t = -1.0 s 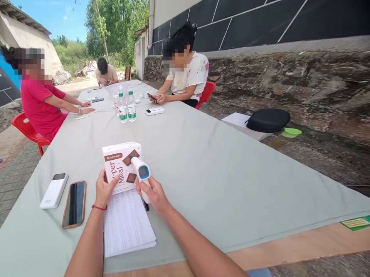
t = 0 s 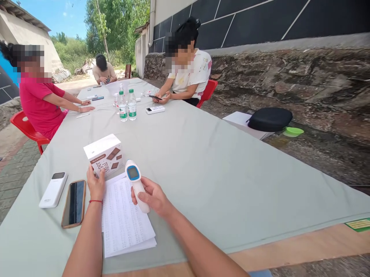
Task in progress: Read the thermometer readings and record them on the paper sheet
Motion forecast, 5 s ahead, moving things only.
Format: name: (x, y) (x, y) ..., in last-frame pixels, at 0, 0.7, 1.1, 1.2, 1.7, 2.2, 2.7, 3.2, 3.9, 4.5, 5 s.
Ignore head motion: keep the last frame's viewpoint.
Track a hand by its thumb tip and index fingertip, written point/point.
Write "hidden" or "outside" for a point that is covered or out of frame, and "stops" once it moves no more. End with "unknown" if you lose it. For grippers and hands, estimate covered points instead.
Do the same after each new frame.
white and blue infrared thermometer: (135, 180) (162, 170) (166, 176) stops
black pen: (144, 203) (144, 203) (135, 198) (136, 198) (132, 197) (135, 194) (138, 193) (141, 192) (145, 190) (147, 190) (149, 189)
left hand: (103, 169)/(97, 166) (132, 193)/(130, 184) (137, 199)/(135, 185) (137, 198)/(136, 185) (141, 199)/(138, 188) stops
right hand: (139, 194)/(132, 185) (162, 177)/(166, 169) (146, 189)/(145, 180) (150, 186)/(147, 177) (151, 176)/(148, 175) (143, 188)/(143, 189) stops

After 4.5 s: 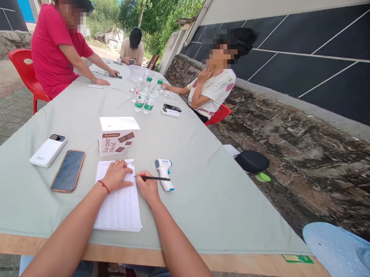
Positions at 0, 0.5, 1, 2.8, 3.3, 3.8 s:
white and brown Super Meal box: (119, 136) (119, 136) (119, 136) (119, 136) (117, 134) (128, 144)
white and blue infrared thermometer: (165, 172) (165, 172) (165, 172) (165, 172) (163, 165) hidden
black pen: (153, 178) (154, 178) (153, 178) (142, 188) stops
left hand: (132, 185)/(132, 174) (132, 185)/(132, 174) (132, 185)/(132, 174) (106, 149)/(95, 145) (109, 150)/(98, 135) (118, 153)/(107, 142)
right hand: (138, 177)/(136, 178) (139, 177)/(138, 177) (139, 177)/(137, 178) (143, 175)/(130, 169) (156, 169)/(165, 161) unknown

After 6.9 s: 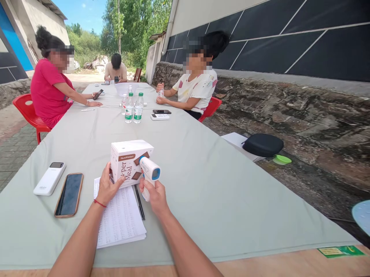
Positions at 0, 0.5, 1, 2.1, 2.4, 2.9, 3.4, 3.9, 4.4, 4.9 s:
white and brown Super Meal box: (131, 162) (105, 151) hidden (114, 155) stops
white and blue infrared thermometer: hidden (153, 166) (154, 173) (159, 179) stops
black pen: (140, 202) (140, 202) (140, 202) (153, 180) (152, 184) (148, 186) stops
left hand: (123, 177)/(113, 161) (106, 167)/(88, 158) unknown

